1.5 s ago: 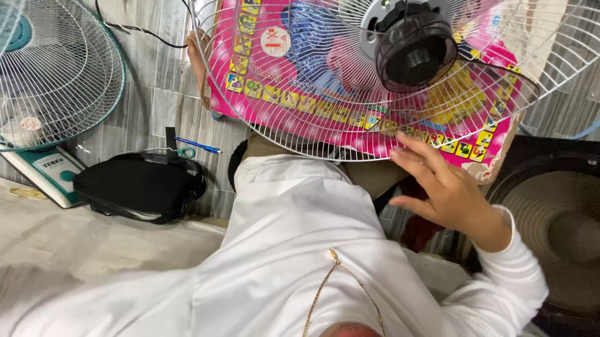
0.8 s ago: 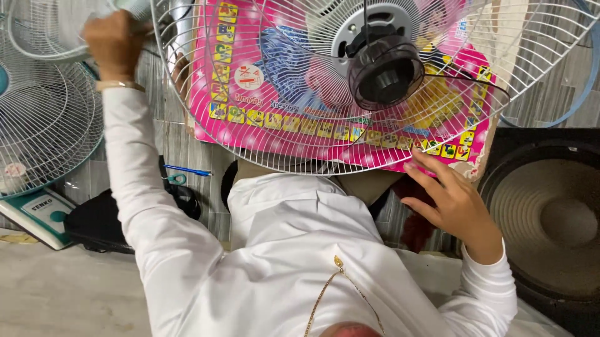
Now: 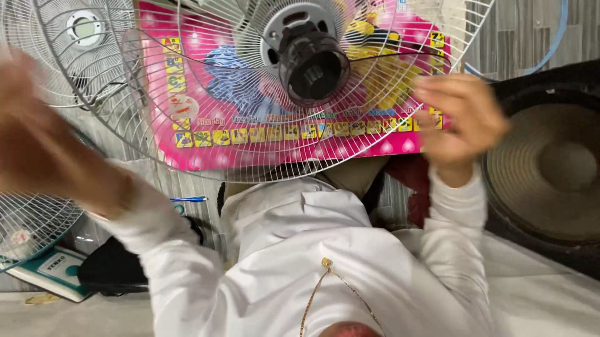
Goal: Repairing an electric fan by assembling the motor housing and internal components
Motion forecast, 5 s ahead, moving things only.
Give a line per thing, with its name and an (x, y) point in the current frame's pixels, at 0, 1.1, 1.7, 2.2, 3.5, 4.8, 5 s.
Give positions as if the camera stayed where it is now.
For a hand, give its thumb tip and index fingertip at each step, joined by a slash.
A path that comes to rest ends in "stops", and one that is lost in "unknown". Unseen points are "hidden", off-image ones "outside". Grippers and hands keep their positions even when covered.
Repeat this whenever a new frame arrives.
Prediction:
white electric fan with wire rear guard: (296, 28) (288, 18) (289, 16) (299, 23) (286, 35) stops
translucent dark fan blade: (313, 66) (308, 55) (312, 54) (313, 57) (305, 60) (301, 61) (301, 57)
right hand: (407, 106)/(413, 92) (299, 70)/(318, 56) (297, 72)/(327, 56) (305, 71)/(328, 67) (366, 108)/(355, 108) (308, 121)/(314, 120) (306, 127)/(317, 121)

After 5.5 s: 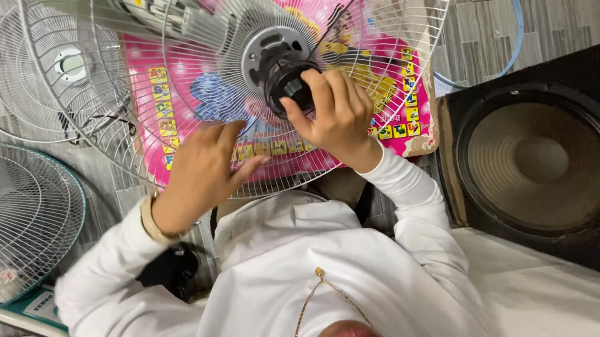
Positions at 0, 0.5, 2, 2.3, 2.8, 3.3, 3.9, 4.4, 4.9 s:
translucent dark fan blade: (289, 81) (292, 72) (292, 93) (293, 92) (289, 89) (297, 68) stops
black blade cap nut: (296, 92) (298, 86) (294, 99) (294, 96) (291, 95) (304, 79) (301, 81) (300, 80) (307, 86)
left hand: (262, 157)/(239, 121) (279, 135)/(271, 114) (267, 157)/(262, 126) (264, 154)/(264, 121) (275, 155)/(268, 123) (321, 135)/(302, 115) (319, 134)/(295, 116) (310, 136)/(287, 99) (302, 142)/(283, 109)
right hand: (282, 97)/(306, 75) (273, 90)/(303, 74) (285, 110)/(296, 111) (286, 102)/(294, 109) (283, 97)/(292, 98) (281, 83)/(312, 66) (284, 82)/(308, 75) (284, 81)/(308, 79) (292, 88)/(313, 70)

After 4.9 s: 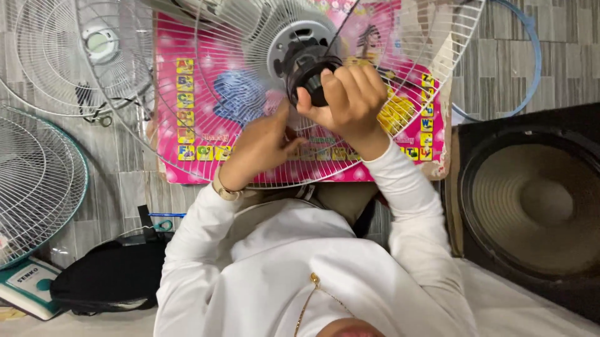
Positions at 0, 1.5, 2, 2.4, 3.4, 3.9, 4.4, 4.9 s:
white electric fan with wire rear guard: (298, 36) (264, 45) (255, 41) (253, 38) (259, 37) (259, 37) (266, 49) (270, 51)
translucent dark fan blade: (312, 73) (289, 76) (284, 70) (285, 67) (277, 77) (280, 79) (285, 89) (288, 95)
black blade cap nut: (318, 88) (300, 88) (293, 82) (294, 79) (281, 88) (283, 87) (291, 103) (296, 108)
left hand: (304, 145)/(290, 109) (260, 112)/(234, 75) (275, 105)/(256, 76) (280, 105)/(264, 79) (279, 134)/(257, 92) (267, 126)/(252, 92) (267, 121)/(260, 87) (269, 128)/(264, 94)
right hand: (303, 88)/(326, 73) (289, 102)/(307, 72) (272, 85)/(306, 74) (269, 77)/(302, 66) (267, 86)/(285, 95) (269, 96)/(282, 81) (278, 102)/(291, 99) (287, 99)/(298, 112)

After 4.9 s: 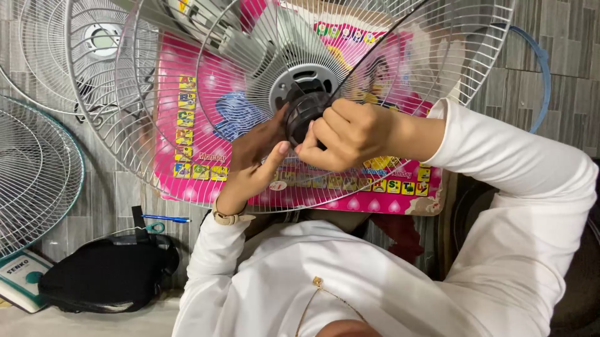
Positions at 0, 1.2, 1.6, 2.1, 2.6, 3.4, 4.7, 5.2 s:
white electric fan with wire rear guard: (298, 73) (299, 72) (300, 70) (298, 64) (316, 71) (316, 66) (324, 62) (325, 59)
translucent dark fan blade: (310, 115) (313, 117) (314, 118) (312, 106) (325, 106) (324, 102) (332, 99) (338, 95)
black blade cap nut: (318, 129) (317, 129) (318, 131) (316, 122) (328, 121) (329, 114) (331, 111) (340, 106)
left hand: (288, 143)/(287, 111) (291, 145)/(295, 114) (292, 145)/(296, 114) (289, 136)/(288, 108) (299, 139)/(293, 111) (297, 137)/(292, 110) (274, 136)/(274, 98) (302, 154)/(296, 120)
right hand: (310, 120)/(320, 133) (309, 137)/(322, 141) (311, 142)/(323, 143) (309, 147)/(307, 129) (324, 114)/(322, 116) (324, 110)/(330, 109) (322, 123)/(332, 92) (328, 112)/(350, 93)

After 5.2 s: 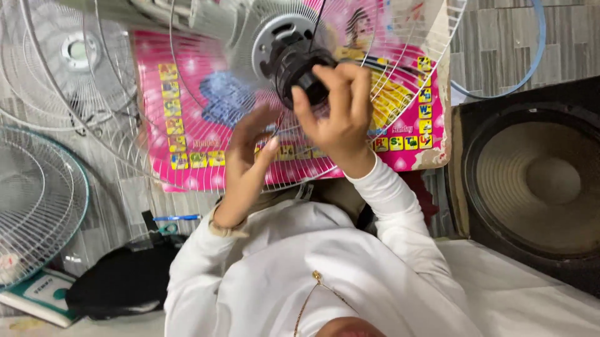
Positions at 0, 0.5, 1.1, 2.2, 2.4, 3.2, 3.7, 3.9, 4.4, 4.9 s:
white electric fan with wire rear guard: (281, 33) (291, 45) (278, 36) (274, 38) (276, 36) (276, 34) (286, 35) (286, 34) (292, 27) (274, 30)
translucent dark fan blade: (304, 71) (310, 80) (301, 74) (293, 71) (295, 68) (296, 68) (304, 75) (306, 78) (307, 61) (288, 60)
left hand: (279, 142)/(267, 107) (301, 109)/(279, 75) (293, 116)/(272, 85) (284, 121)/(276, 92) (285, 120)/(279, 92) (289, 122)/(280, 87) (286, 124)/(278, 94) (300, 153)/(298, 132) (318, 69)/(325, 70) (302, 60)/(290, 72)
right hand: (296, 92)/(315, 67) (298, 94)/(320, 75) (290, 92)/(322, 71) (285, 76)/(306, 84) (288, 76)/(308, 86) (287, 80)/(314, 86) (306, 96)/(324, 71) (346, 100)/(361, 80) (335, 100)/(337, 99) (319, 107)/(343, 112)

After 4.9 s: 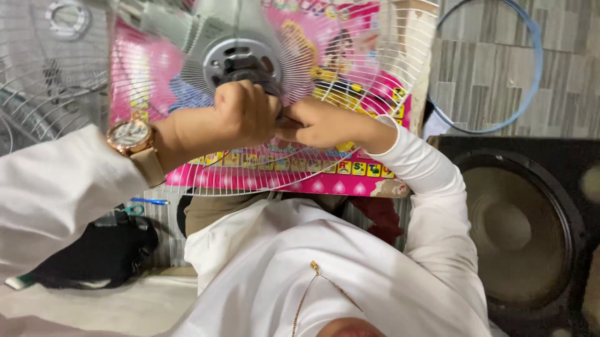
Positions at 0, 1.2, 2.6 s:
white electric fan with wire rear guard: (239, 54) (229, 49) (277, 79)
translucent dark fan blade: (251, 86) (245, 86) (285, 115)
left hand: (262, 91)/(249, 100) (229, 83)/(229, 105) (279, 125)/(261, 79)
right hand: (277, 137)/(300, 146) (275, 124)/(295, 137) (273, 134)/(296, 118)

